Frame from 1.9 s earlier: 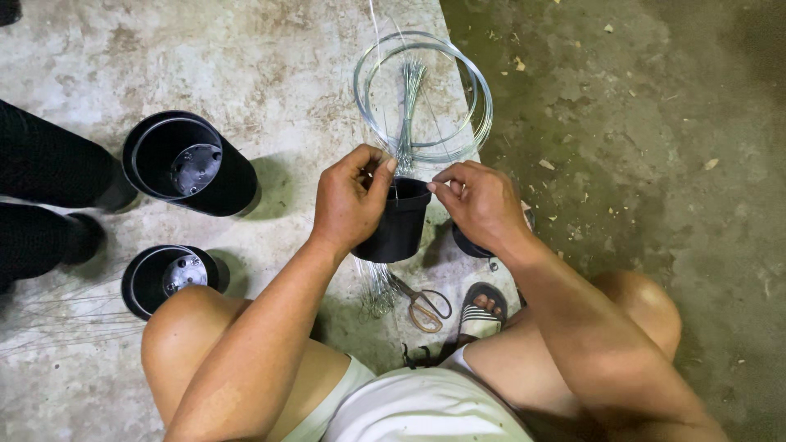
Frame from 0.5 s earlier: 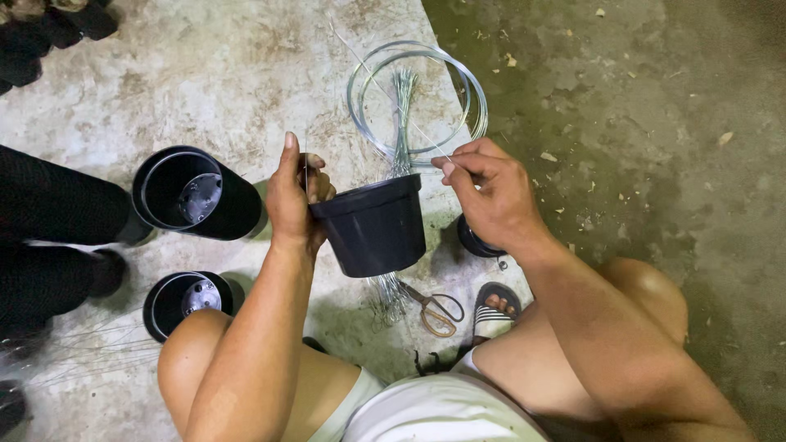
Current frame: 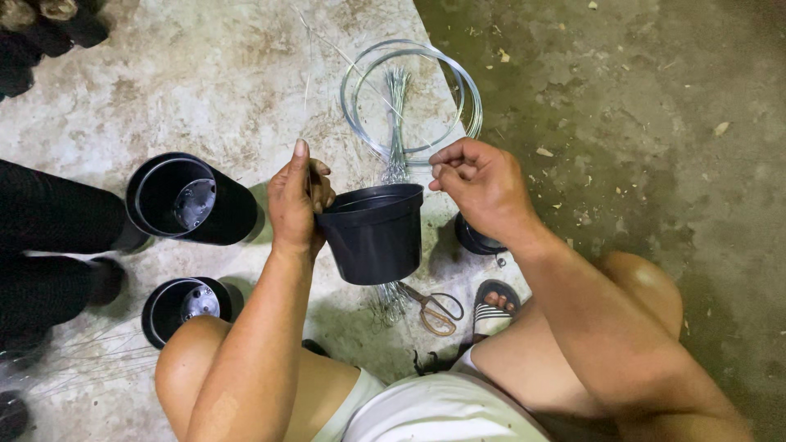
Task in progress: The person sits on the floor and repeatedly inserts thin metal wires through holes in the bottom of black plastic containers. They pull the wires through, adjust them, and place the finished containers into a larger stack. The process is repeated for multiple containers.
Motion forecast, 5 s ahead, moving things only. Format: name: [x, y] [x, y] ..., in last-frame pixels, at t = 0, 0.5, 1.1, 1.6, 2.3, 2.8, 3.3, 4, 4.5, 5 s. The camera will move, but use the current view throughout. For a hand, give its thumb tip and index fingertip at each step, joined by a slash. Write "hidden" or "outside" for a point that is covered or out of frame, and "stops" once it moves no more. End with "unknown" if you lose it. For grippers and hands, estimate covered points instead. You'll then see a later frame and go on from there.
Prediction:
black plastic pot: [372, 233] [372, 231] [368, 227] [369, 222] [365, 230] [392, 173] [393, 190] [401, 220] [396, 220] [397, 239]
thin wire hanger: [338, 74] [336, 70] [334, 73] [334, 72] [350, 77] [399, 73] [328, 102] [358, 101] [362, 96] [353, 101]
left hand: [297, 147]/[322, 175] [297, 145]/[321, 174] [280, 143]/[312, 169] [281, 144]/[314, 172] [291, 149]/[321, 178] [393, 206]/[383, 190] [402, 218]/[401, 208] [406, 209]/[394, 195] [410, 213]/[399, 194] [395, 195]/[398, 205]
right hand: [439, 169]/[433, 165] [435, 173]/[432, 171] [424, 189]/[419, 188] [422, 189]/[417, 187] [414, 221]/[412, 204] [412, 210]/[420, 200] [415, 214]/[420, 205] [414, 199]/[408, 196] [411, 206]/[413, 203] [408, 209]/[408, 208]

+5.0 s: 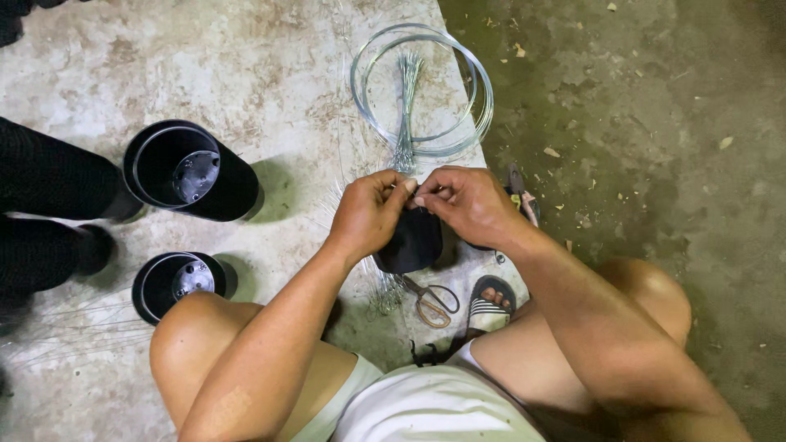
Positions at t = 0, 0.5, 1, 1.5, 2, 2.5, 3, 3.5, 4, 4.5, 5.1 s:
black plastic pot: [409, 231] [400, 223] [393, 224] [398, 228] [379, 230] [376, 231] [373, 203] [362, 204] [388, 166] [402, 191] [368, 185]
thin wire hanger: [375, 86] [362, 94] [372, 97] [373, 91] [328, 143] [317, 140] [322, 144] [324, 137] [358, 113] [348, 116] [331, 95]
left hand: [411, 186]/[412, 197] [410, 181]/[408, 185] [415, 185]/[414, 187] [411, 181]/[408, 185] [281, 103]/[289, 76] [302, 114]/[308, 101] [315, 120]/[319, 112] [326, 133]/[316, 104] [366, 183]/[345, 163] [357, 183]/[357, 169] [308, 164]/[316, 153]
right hand: [423, 201]/[422, 200] [420, 206]/[423, 208] [415, 206]/[416, 200] [418, 214]/[418, 212] [412, 234]/[411, 228] [415, 238]/[414, 234] [408, 232]/[407, 226] [391, 239]/[390, 231] [392, 211]/[393, 201] [427, 167]/[433, 142] [411, 182]/[408, 182]

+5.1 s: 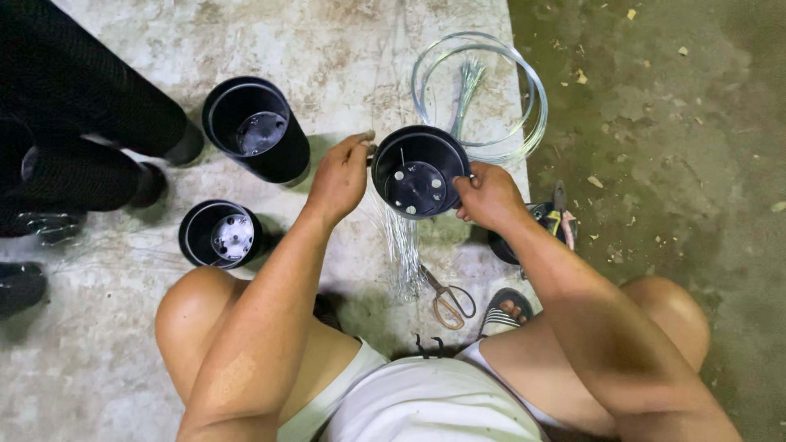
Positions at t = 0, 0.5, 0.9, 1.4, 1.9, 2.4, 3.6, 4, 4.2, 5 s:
black plastic pot: [420, 172] [357, 194] [310, 225] [208, 248] [180, 242] [190, 235] [232, 225] stops
thin wire hanger: [399, 80] [363, 74] [336, 92] [253, 105] [176, 221] [163, 227] hidden hidden hidden hidden
left hand: [364, 140]/[372, 132] [100, 183]/outside [143, 287]/[30, 251] [138, 239]/[117, 224] [133, 245]/[124, 232] [126, 240]/[124, 233] [105, 231]/[56, 221] [170, 197]/[133, 183] [211, 151]/[192, 142] [312, 154]/[301, 121]
right hand: [456, 180]/[453, 180] [411, 186]/[409, 190] [376, 201]/[375, 204] [300, 205]/[300, 208] [258, 210]/[265, 209] [259, 204]/[262, 197] [410, 238]/[412, 233] [434, 241]/[443, 242] [422, 273]/[436, 270] [457, 240]/[461, 245]

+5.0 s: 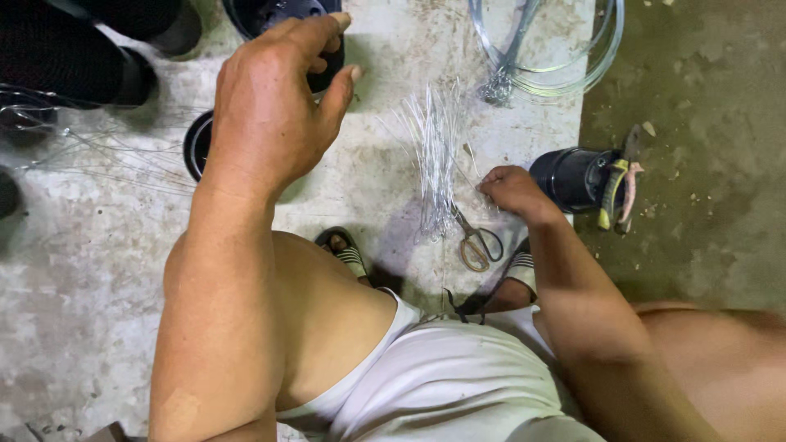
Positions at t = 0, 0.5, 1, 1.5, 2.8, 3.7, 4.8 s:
thin wire hanger: [473, 160] [484, 136] [506, 60] [465, 65] [499, 166] [485, 182] [485, 170]
left hand: [355, 74]/[343, 22] [448, 137]/[444, 119] [527, 137]/[532, 129] [471, 66]/[482, 68] [541, 164]/[545, 160] [539, 187]/[543, 183] [520, 180]/[530, 167]
right hand: [481, 187]/[484, 193] [499, 172]/[494, 179] [524, 161]/[516, 171] [505, 195]/[502, 195] [570, 184]/[586, 139] [552, 181]/[545, 181] [553, 162]/[561, 166]

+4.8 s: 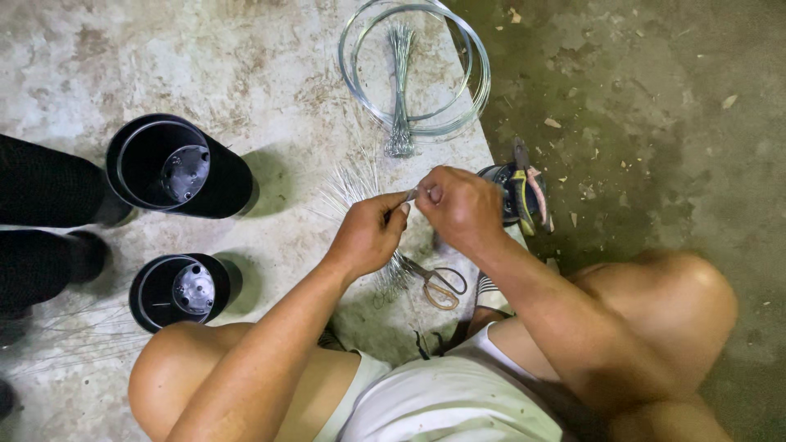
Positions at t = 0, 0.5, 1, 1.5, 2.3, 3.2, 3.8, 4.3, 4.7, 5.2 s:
thin wire hanger: [375, 215] [390, 202] [387, 134] [365, 147] [382, 164] [374, 161] [360, 149] [416, 162] [389, 167] [347, 149]
left hand: [406, 211]/[413, 197] [386, 208]/[385, 206] [385, 183]/[375, 167] [364, 168]/[367, 156] [385, 187]/[389, 174] [378, 182]/[386, 171] [362, 165]/[364, 147] [391, 197]/[403, 184] [385, 187]/[398, 174] [359, 156]/[365, 160]
right hand: [424, 187]/[430, 188] [453, 177]/[453, 141] [429, 173]/[424, 173] [402, 210]/[398, 210] [407, 200]/[404, 206] [402, 201]/[404, 207] [403, 230]/[397, 223] [423, 183]/[418, 170] [413, 192]/[409, 175] [406, 218]/[397, 216]

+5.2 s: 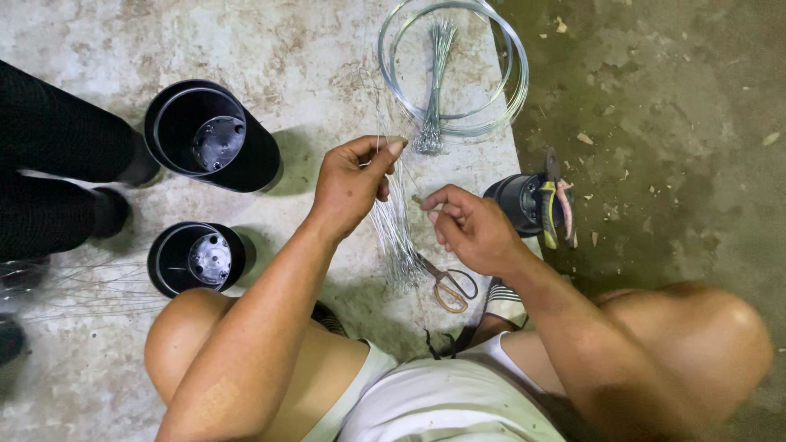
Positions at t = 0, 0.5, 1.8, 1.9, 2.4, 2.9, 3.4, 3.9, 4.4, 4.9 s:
black plastic pot: [196, 129] [196, 129] [196, 129] [196, 129] [201, 135] [202, 130] [195, 131] [267, 104] [421, 214] [425, 208]
thin wire hanger: [387, 141] [392, 140] [384, 154] [398, 158] [480, 144] [497, 114] [559, 63] [612, 81] [632, 88] [615, 91]
left hand: [398, 149]/[403, 154] [392, 152]/[397, 140] [363, 140]/[363, 109] [364, 145]/[366, 117] [242, 167]/[232, 163] [240, 164]/[230, 157] [235, 152]/[228, 164] [276, 119]/[269, 125] [409, 187]/[417, 187] [416, 199]/[422, 183]
right hand: [436, 216]/[428, 213] [459, 210]/[450, 212] [467, 242]/[468, 238] [461, 238]/[462, 238] [460, 198]/[447, 196] [457, 197]/[450, 201] [461, 194]/[455, 196] [466, 183]/[463, 184] [447, 201]/[454, 200] [445, 201]/[454, 198]

